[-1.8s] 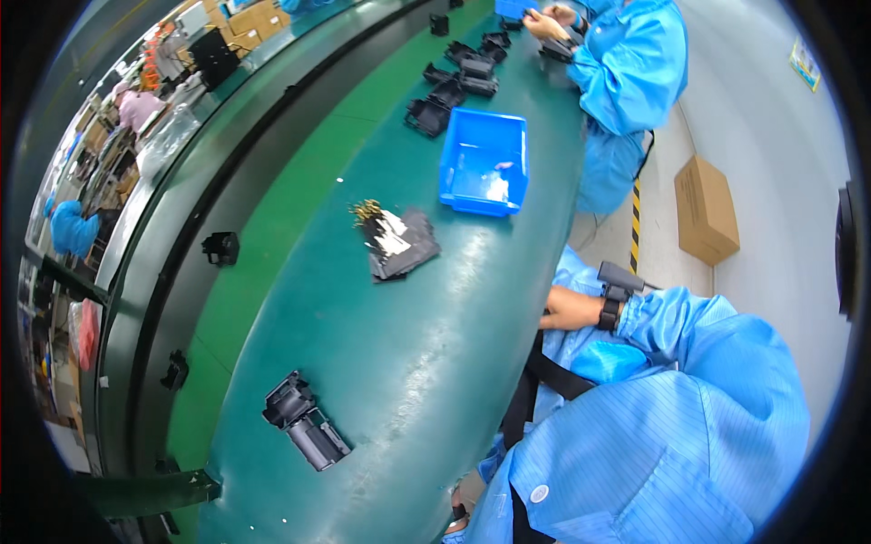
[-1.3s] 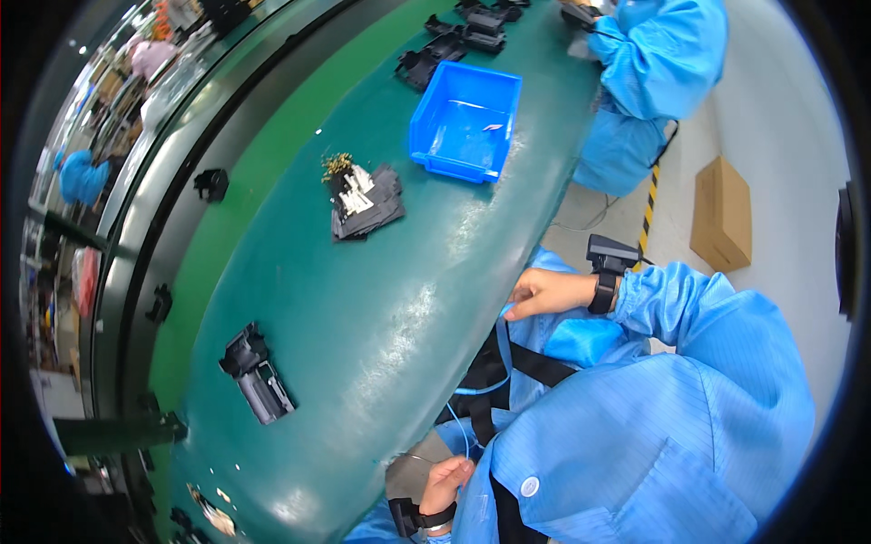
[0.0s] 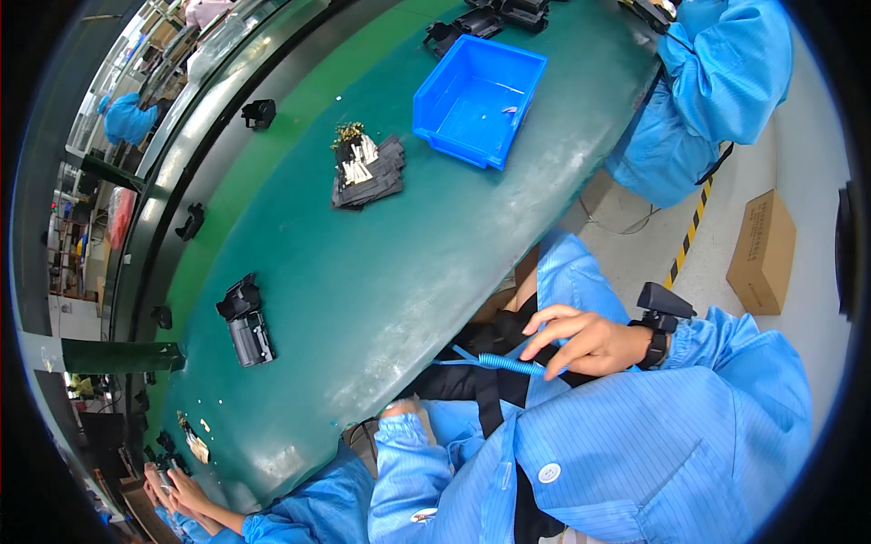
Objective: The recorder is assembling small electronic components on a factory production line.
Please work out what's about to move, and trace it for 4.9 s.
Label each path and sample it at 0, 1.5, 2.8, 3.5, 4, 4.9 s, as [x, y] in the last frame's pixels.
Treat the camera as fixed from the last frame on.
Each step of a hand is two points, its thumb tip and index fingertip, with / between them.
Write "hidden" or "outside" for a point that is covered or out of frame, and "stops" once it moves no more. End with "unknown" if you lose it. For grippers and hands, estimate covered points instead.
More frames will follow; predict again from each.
left hand: [391, 343]/[392, 340] [409, 305]/[400, 298] [512, 347]/[510, 337] [547, 359]/[549, 351] [563, 384]/[552, 313] [517, 373]/[522, 342]
right hand: [561, 368]/[549, 377] [451, 340]/[437, 322] [519, 347]/[496, 310] [523, 316]/[484, 316] [523, 293]/[481, 259] [470, 353]/[427, 358]

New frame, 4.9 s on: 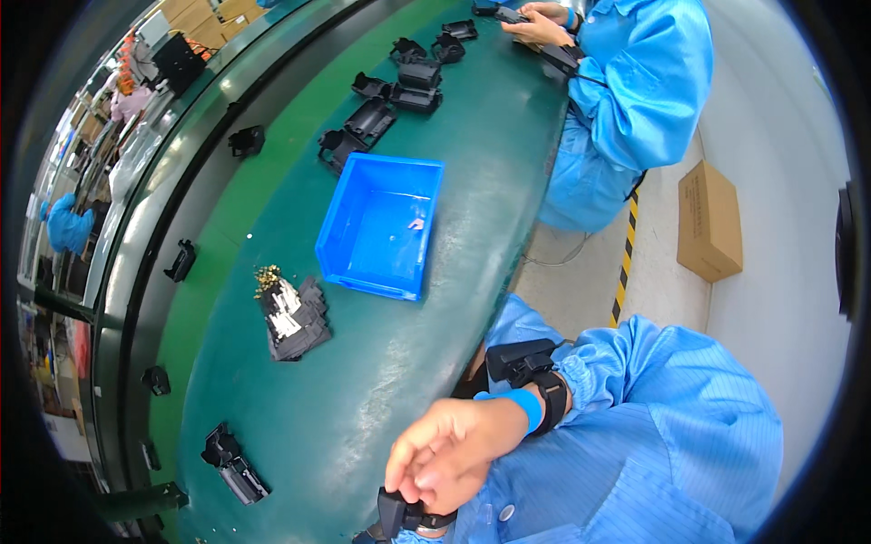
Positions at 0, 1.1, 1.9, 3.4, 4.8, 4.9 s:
blue plastic bin: [381, 226] [381, 226] [341, 215] [321, 219] stops
right hand: [425, 486]/[392, 493] [465, 291]/[444, 247] [415, 257]/[410, 247] [334, 360]/[292, 334] [329, 344]/[316, 337] [328, 343]/[314, 337]

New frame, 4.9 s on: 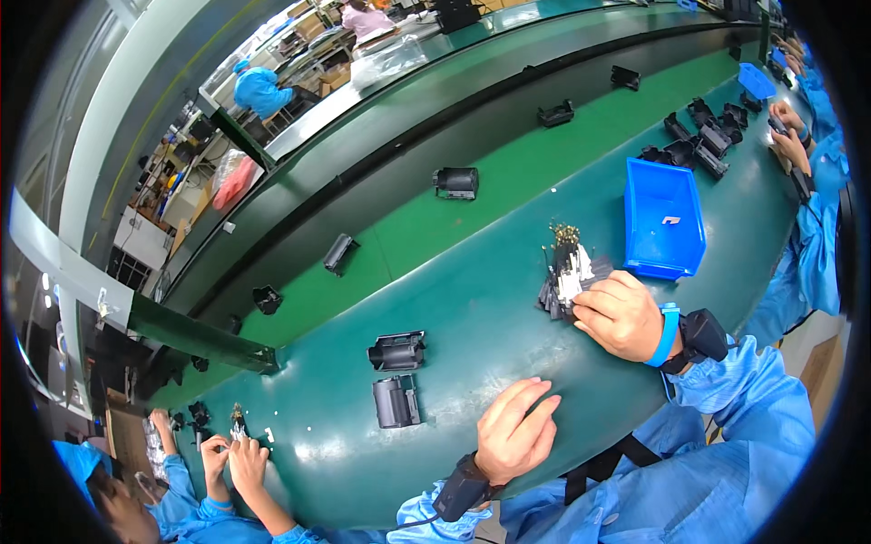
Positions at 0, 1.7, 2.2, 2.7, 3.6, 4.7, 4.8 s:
flat black antenna with thin wire: hidden [516, 387] [600, 398] [514, 386] [525, 396] [523, 394] [518, 398]
white backing paper piece: hidden [509, 389] [606, 399] [510, 382] [524, 391] [650, 243] [650, 243]
left hand: [541, 411]/[553, 398] [522, 402]/[531, 400] [586, 408]/[588, 400] [504, 400]/[519, 393] [526, 406]/[532, 396] [514, 411]/[531, 395] [507, 422]/[521, 395]
right hand: [586, 321]/[583, 309] [548, 385]/[538, 376] [604, 386]/[604, 382] [544, 400]/[540, 384] [538, 396]/[534, 389] [584, 398]/[572, 390] [561, 418]/[536, 403]

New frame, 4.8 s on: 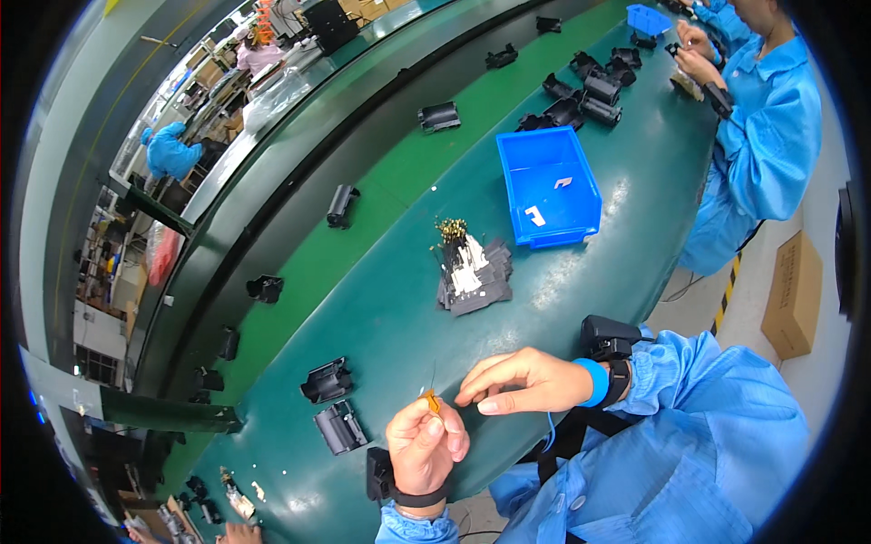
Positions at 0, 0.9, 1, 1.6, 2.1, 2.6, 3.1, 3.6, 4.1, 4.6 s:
flat black antenna with thin wire: [433, 403] [499, 438] [503, 437] [510, 430] [486, 429] [474, 426] [472, 422] [475, 419] [476, 428] [476, 432]
left hand: [429, 427]/[435, 399] [477, 457]/[472, 443] [477, 457]/[475, 441] [471, 458]/[465, 435] [486, 438]/[479, 443] [473, 440]/[467, 440] [470, 433]/[465, 434] [472, 432]/[456, 424] [463, 431]/[458, 432] [455, 429]/[454, 433]
right hand: [484, 412]/[457, 402] [510, 443]/[493, 439] [514, 440]/[500, 437] [516, 427]/[514, 422] [506, 452]/[490, 408] [493, 436]/[480, 422] [487, 421]/[482, 410] [490, 412]/[487, 405] [489, 428]/[479, 417] [482, 430]/[481, 418]

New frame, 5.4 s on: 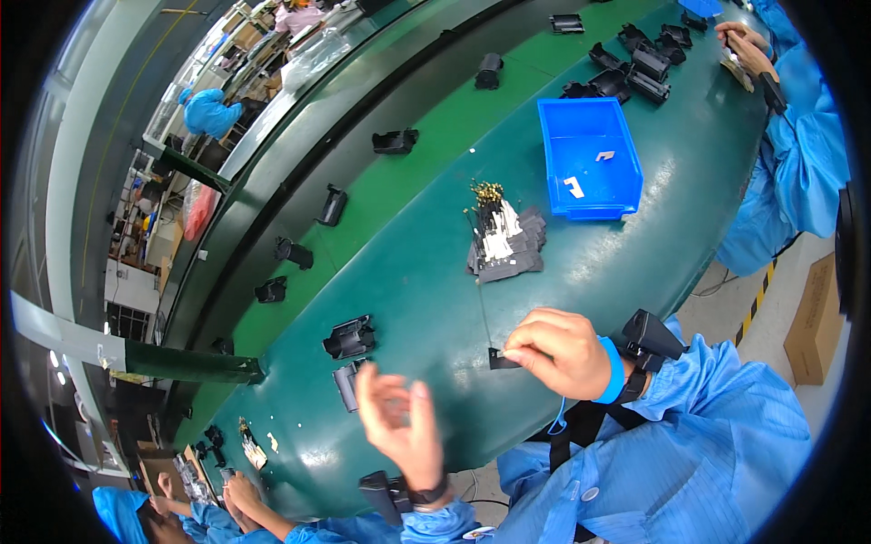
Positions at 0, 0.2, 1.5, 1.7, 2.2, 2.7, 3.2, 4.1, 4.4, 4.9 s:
black plastic housing: [350, 337] [350, 337] [535, 409] [536, 409] [536, 394] [532, 394] [524, 397] [517, 397] stops
flat black antenna with thin wire: [502, 358] [506, 346] [570, 403] [569, 406] [546, 415] [540, 419] [535, 420] [527, 422] stops
left hand: [421, 385]/[368, 365] [371, 356]/[321, 332] [538, 441]/[493, 384] [552, 439]/[504, 382] [562, 427]/[510, 381] [561, 430]/[508, 384] [553, 436]/[500, 389] [547, 435]/[491, 393] stops
right hand: [512, 357]/[516, 350] [515, 340]/[517, 335] [579, 391]/[567, 386] [580, 394]/[568, 392] [557, 412]/[560, 408] [551, 416]/[556, 412] [544, 418]/[552, 413] [536, 419]/[544, 414] [533, 417]/[535, 413] [531, 418]/[534, 413]

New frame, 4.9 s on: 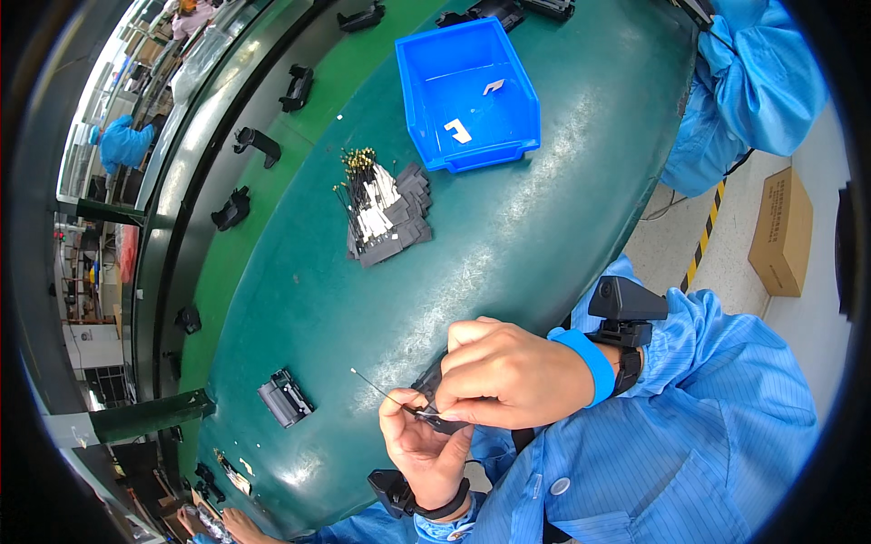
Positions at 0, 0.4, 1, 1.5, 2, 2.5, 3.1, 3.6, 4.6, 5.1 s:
black plastic housing: [433, 389] [432, 389] [431, 390] [431, 390] [430, 390] [428, 389] [427, 389] [428, 388] [446, 376] [492, 365]
flat black antenna with thin wire: [442, 422] [442, 421] [441, 421] [441, 421] [441, 419] [439, 418] [439, 420] [442, 417] [462, 410] [515, 392]

